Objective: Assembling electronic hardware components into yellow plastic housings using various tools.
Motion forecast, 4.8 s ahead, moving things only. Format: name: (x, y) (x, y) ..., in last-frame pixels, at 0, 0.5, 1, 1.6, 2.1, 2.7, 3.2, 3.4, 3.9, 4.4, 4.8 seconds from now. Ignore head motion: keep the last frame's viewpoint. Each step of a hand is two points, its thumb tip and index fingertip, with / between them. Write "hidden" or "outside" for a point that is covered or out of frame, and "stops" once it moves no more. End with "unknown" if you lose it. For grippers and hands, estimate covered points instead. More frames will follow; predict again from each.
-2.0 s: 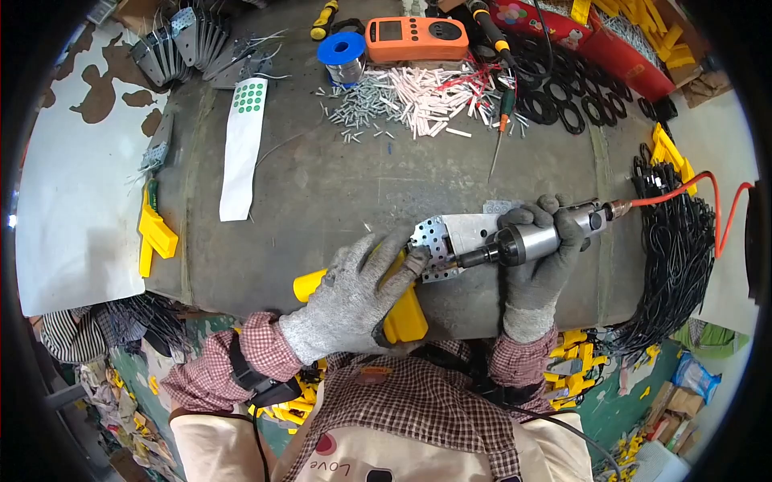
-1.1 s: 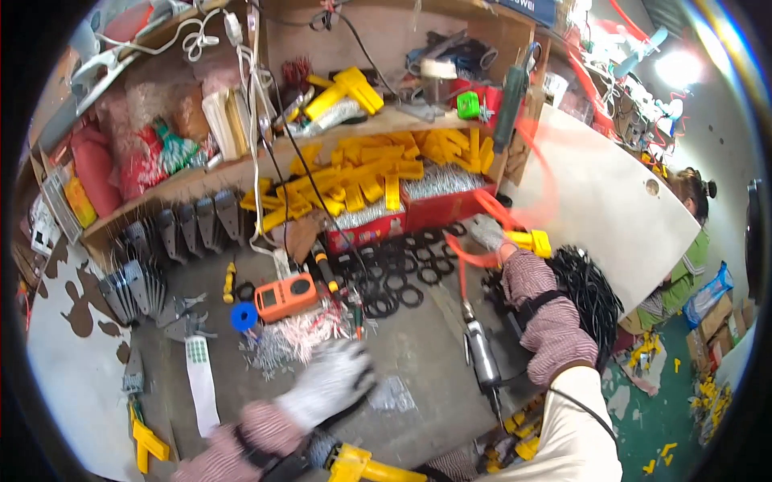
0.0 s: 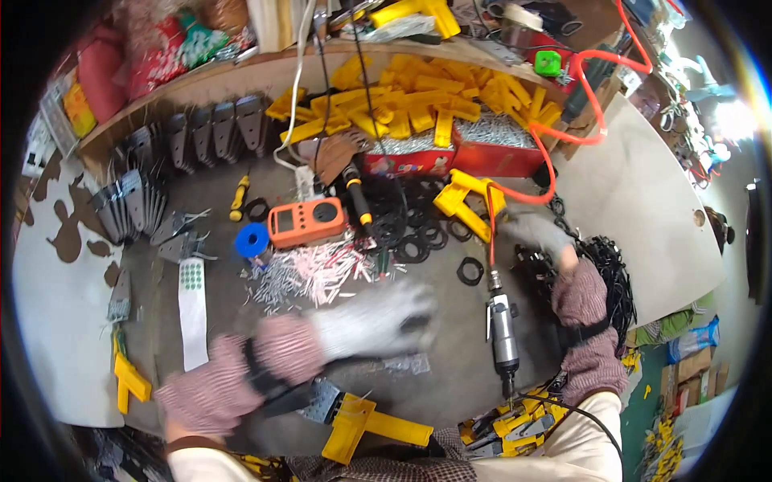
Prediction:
yellow housing with metal plate: (352, 417) (352, 417) (352, 417) (343, 384) (334, 389) (334, 393) (326, 396) stops
black power cord with plug: hidden hidden hidden (619, 296) (445, 343) (412, 317) (420, 291) (420, 291) (419, 313) (419, 316) (413, 314)
left hand: (423, 342)/(432, 310) (340, 372)/(335, 349) (320, 335)/(312, 325) (292, 362)/(298, 354) (282, 365)/(287, 359) (286, 371)/(292, 364) (337, 346)/(339, 313) (320, 326)/(325, 309) (321, 333)/(327, 325) (316, 334)/(321, 325) (326, 342)/(329, 331)
right hand: (499, 229)/(500, 218) (486, 305)/(489, 272) (535, 308)/(544, 288) (632, 252)/(636, 247) (486, 251)/(492, 234) (450, 373)/(425, 365) (381, 341)/(367, 313) (334, 344)/(326, 329) (359, 332)/(353, 324) (354, 347)/(352, 338) (349, 352)/(347, 343)

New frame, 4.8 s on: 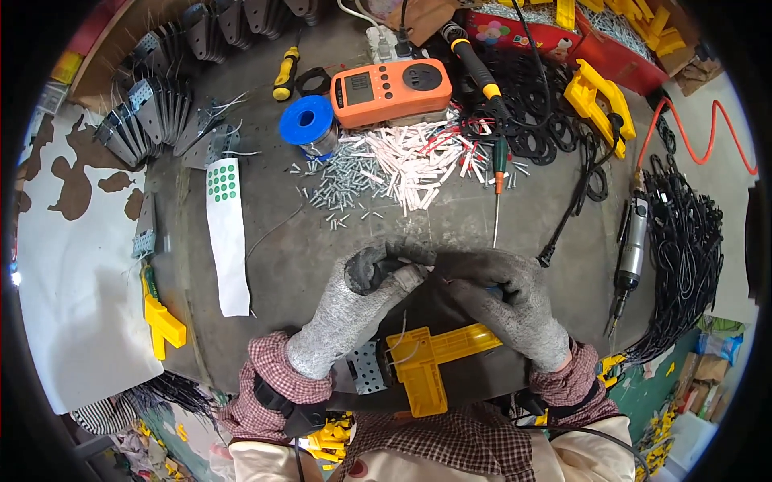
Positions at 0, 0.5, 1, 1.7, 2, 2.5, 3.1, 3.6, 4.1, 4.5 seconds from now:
small white insulating sleeve: (419, 265) (422, 275) (421, 268) (416, 267) (414, 267) (411, 267) (426, 263) (440, 260) (445, 255) (455, 309)
left hand: (421, 275)/(424, 256) (428, 287)/(430, 270) (424, 279)/(426, 263) (414, 283)/(418, 263) (417, 283)/(412, 256) (432, 283)/(435, 256) (423, 280)/(429, 261) (435, 283)/(437, 251) (361, 184)/(369, 168) (416, 257)/(422, 237)
right hand: (453, 293)/(448, 276) (452, 291)/(459, 279) (453, 292)/(461, 273) (462, 286)/(455, 274) (468, 278)/(465, 255) (458, 277)/(458, 250) (462, 277)/(456, 249) (463, 275)/(461, 238) (482, 245)/(466, 227) (467, 274)/(461, 260)

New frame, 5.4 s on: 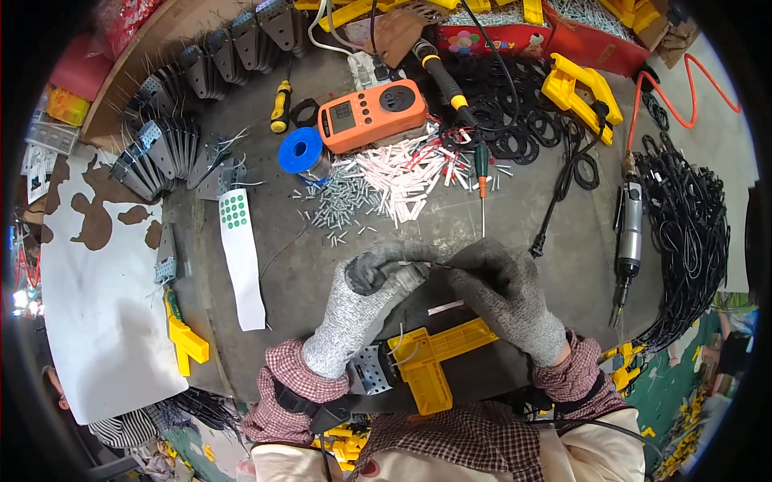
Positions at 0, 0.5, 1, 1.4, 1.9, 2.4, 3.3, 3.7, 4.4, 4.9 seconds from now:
black power cord with plug: (539, 240) (539, 239) (543, 243) (531, 241) (532, 242) (547, 242) (536, 248) (550, 246) (551, 226) (514, 273)
small white insulating sleeve: (445, 307) (445, 307) (436, 283) (437, 277) (437, 270) hidden hidden hidden hidden hidden
small white insulating sleeve: (420, 264) (421, 261) (427, 260) (432, 260) (438, 258) hidden hidden hidden hidden hidden
small red-wired indicator light: hidden hidden hidden hidden hidden hidden hidden (446, 190) (454, 270) (424, 370)
left hand: (420, 276)/(425, 250) (424, 273)/(429, 250) (424, 277)/(432, 257) (434, 290)/(437, 262) (426, 270)/(421, 248) (333, 282)/(326, 278) (409, 165)/(419, 131) (418, 195)/(444, 169) (455, 280)/(450, 272) (408, 377)/(405, 364)
right hand: (454, 280)/(446, 265) (452, 279)/(444, 265) (460, 273)/(449, 236) (466, 282)/(451, 229) (458, 276)/(445, 224) (468, 292)/(452, 267) (452, 276)/(441, 253) (464, 251)/(460, 232) (476, 261)/(470, 253) (434, 358)/(423, 339)

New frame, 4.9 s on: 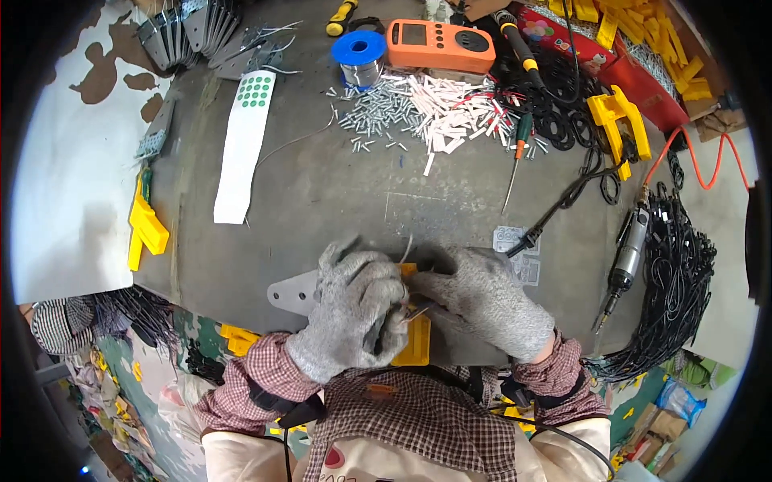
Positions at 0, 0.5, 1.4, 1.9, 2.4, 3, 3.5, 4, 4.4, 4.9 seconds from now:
black power cord with plug: (532, 236) (537, 225) (540, 230) (540, 232) (537, 233) (536, 244) (532, 244) (543, 246) (542, 249) (549, 248)
small red-wired indicator light: (416, 312) (425, 271) (446, 245) (440, 242) (435, 254) (429, 270) (425, 276) hidden hidden hidden
left hand: (395, 318)/(398, 300) (417, 326)/(422, 309) (421, 263)/(423, 225) (427, 257)/(424, 216) (429, 265)/(433, 242) (428, 285)/(436, 248) (433, 283)/(438, 259) (443, 293)/(476, 272) (442, 289)/(450, 279) (429, 289)/(456, 263)
right hand: (425, 304)/(420, 280) (434, 275)/(431, 257) (468, 223)/(456, 223) (451, 250)/(447, 239) (447, 260)/(446, 248) (446, 272)/(445, 258) (452, 279)/(452, 269) (450, 287)/(450, 270) (449, 285)/(451, 267) (453, 281)/(450, 262)

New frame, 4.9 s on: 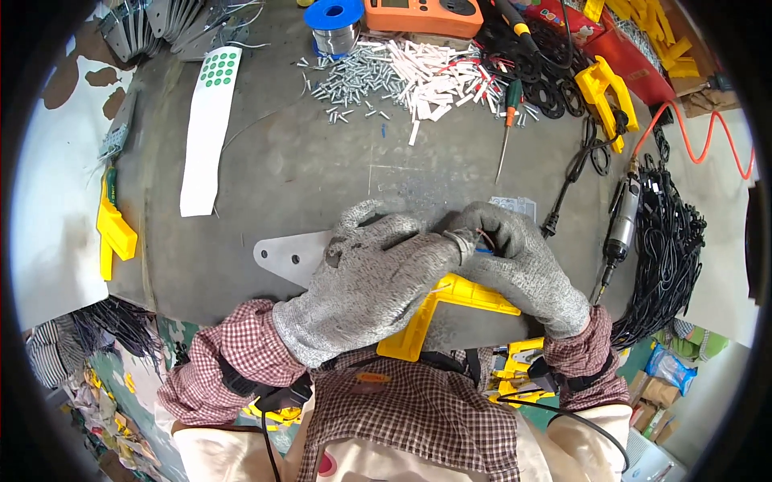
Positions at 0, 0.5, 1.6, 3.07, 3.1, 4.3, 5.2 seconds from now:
black power cord with plug: (552, 219) (546, 217) (553, 217) (539, 205) (539, 206) (532, 201) (539, 205)
small red-wired indicator light: hidden hidden (424, 229) (413, 214) (416, 210) hidden (431, 218)
left hand: (425, 269)/(455, 238) (408, 276)/(425, 260) (407, 285)/(430, 260) (399, 282)/(419, 263) (404, 280)/(422, 254) (422, 265)/(444, 229) (289, 230)/(319, 198)
right hand: (451, 258)/(445, 238) (431, 222)/(432, 219) (499, 273)/(480, 254) (437, 259)/(427, 232) (437, 259)/(429, 233) (443, 263)/(440, 234) (453, 264)/(456, 234)

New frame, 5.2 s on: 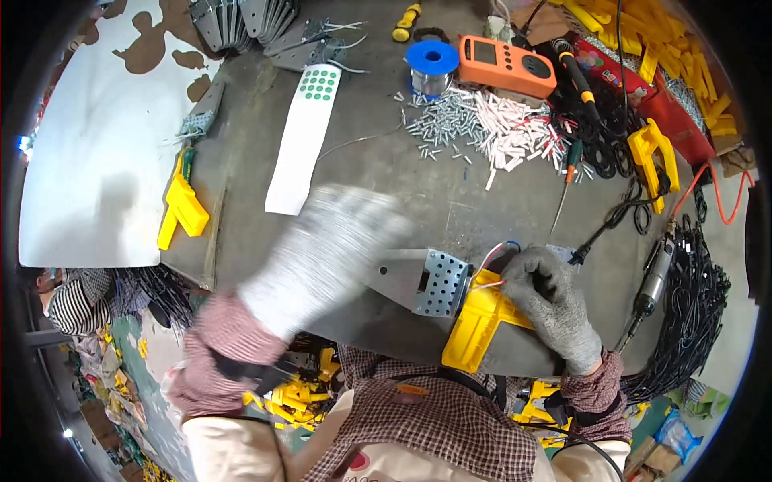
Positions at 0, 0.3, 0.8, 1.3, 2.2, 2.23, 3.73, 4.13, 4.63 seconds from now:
black and yellow soldering iron: (578, 80) (578, 80) (595, 68) (588, 142) (580, 147) (580, 147) (603, 203) (588, 202) (589, 202)
white strip of green stickers: (300, 139) (300, 139) (289, 109) (279, 127) stops
strand of solder wire: (347, 143) (347, 143) (343, 141) (482, 236) (485, 242) (484, 242) (485, 280) (486, 298) (488, 299)
left hand: (362, 246)/(396, 222) (252, 195)/(284, 167) (298, 196)/(304, 186) (463, 231)/(479, 220) (465, 238)/(487, 215) (465, 238)/(487, 215) (462, 270)/(498, 236) (467, 281)/(506, 252) (467, 283)/(508, 260)
right hand: (502, 297)/(509, 271) (548, 251)/(542, 220) (576, 71)/(571, 52) (595, 120)/(575, 136) (585, 115)/(566, 132) (587, 115)/(567, 131) (613, 166)/(595, 172) (597, 166)/(583, 170) (597, 167)/(583, 169)

